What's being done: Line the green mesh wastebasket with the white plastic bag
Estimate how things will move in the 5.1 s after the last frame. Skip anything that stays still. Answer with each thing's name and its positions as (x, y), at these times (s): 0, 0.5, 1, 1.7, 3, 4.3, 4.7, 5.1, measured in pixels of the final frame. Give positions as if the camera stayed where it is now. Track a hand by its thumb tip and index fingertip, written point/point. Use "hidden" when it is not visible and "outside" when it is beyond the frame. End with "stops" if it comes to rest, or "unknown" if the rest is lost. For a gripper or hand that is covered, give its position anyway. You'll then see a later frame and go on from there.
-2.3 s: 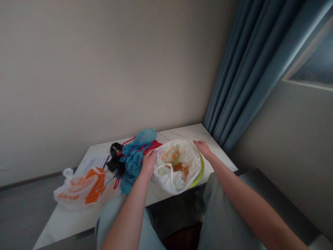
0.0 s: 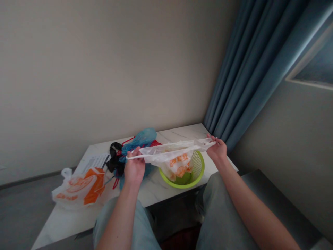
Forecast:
white plastic bag with orange print: (175, 158) (176, 159) (178, 163) (177, 169) (179, 168) (178, 169) (177, 168) (178, 164)
left hand: (129, 151)/(139, 149) (140, 150)/(144, 146) (160, 156)/(166, 158) (178, 164)/(180, 163) (177, 163)/(176, 164) (174, 162)/(176, 166) (172, 163)/(175, 164) (166, 157)/(165, 156)
right hand: (214, 139)/(214, 138) (208, 138)/(209, 137) (195, 146)/(193, 139) (177, 153)/(177, 156) (178, 153)/(180, 160) (179, 158)/(176, 162) (176, 162)/(174, 162) (185, 153)/(187, 156)

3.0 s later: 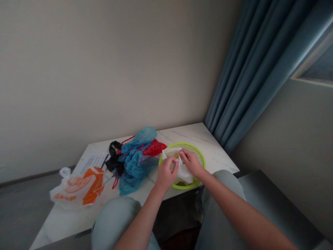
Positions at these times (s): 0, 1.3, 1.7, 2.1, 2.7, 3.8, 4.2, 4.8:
left hand: (178, 163)/(177, 164) (174, 163)/(177, 167) (172, 163)/(175, 164) (166, 157)/(165, 156) (158, 154)/(158, 154) (176, 161)/(175, 159) (175, 160)/(177, 158) (182, 167)/(178, 160)
right hand: (179, 154)/(181, 161) (179, 159)/(176, 163) (176, 163)/(174, 163) (185, 154)/(188, 156) (200, 145)/(200, 149) (179, 163)/(174, 157) (179, 163)/(172, 156) (181, 161)/(178, 159)

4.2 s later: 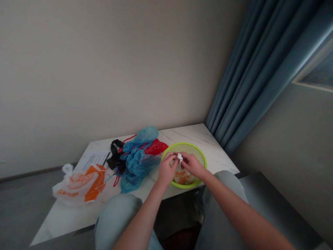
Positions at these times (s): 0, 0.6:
left hand: (178, 159)/(180, 157) (184, 166)/(181, 159)
right hand: (181, 162)/(174, 155) (183, 160)/(180, 158)

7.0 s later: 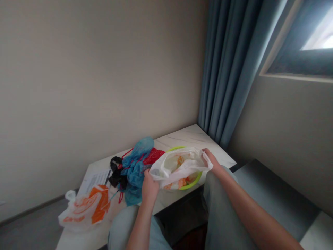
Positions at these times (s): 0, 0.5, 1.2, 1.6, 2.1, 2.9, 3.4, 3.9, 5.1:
left hand: (153, 179)/(150, 169) (171, 163)/(172, 150) (167, 157)/(163, 154) (164, 154)/(165, 159) (155, 164)/(159, 164) (161, 153)/(163, 156) (162, 156)/(164, 158) (161, 159)/(162, 160) (177, 191)/(178, 190)
right hand: (202, 156)/(201, 154) (195, 139)/(196, 132) (195, 153)/(195, 151) (191, 148)/(193, 147) (195, 147)/(194, 148) (192, 146)/(194, 151) (187, 149)/(190, 153) (195, 147)/(195, 148) (207, 177)/(204, 180)

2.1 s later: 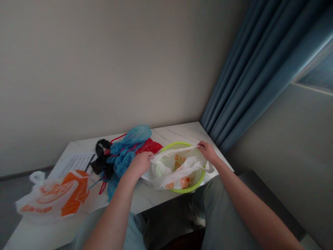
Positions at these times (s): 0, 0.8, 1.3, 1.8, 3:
left hand: (150, 159)/(155, 159) (160, 147)/(161, 151) (158, 150)/(161, 153) (157, 153)/(157, 154) (172, 195)/(174, 194)
right hand: (198, 147)/(196, 148) (194, 145)/(195, 152) (188, 148)/(190, 152) (197, 147)/(196, 149) (206, 183)/(203, 185)

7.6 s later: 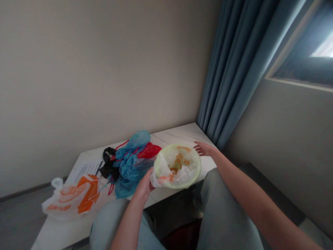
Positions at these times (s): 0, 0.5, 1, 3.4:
left hand: (153, 168)/(157, 172) (159, 164)/(163, 165) (159, 166)/(161, 164) (157, 157)/(158, 157)
right hand: (193, 143)/(194, 148) (197, 157)/(196, 159) (194, 157)/(195, 159) (193, 161)/(196, 162)

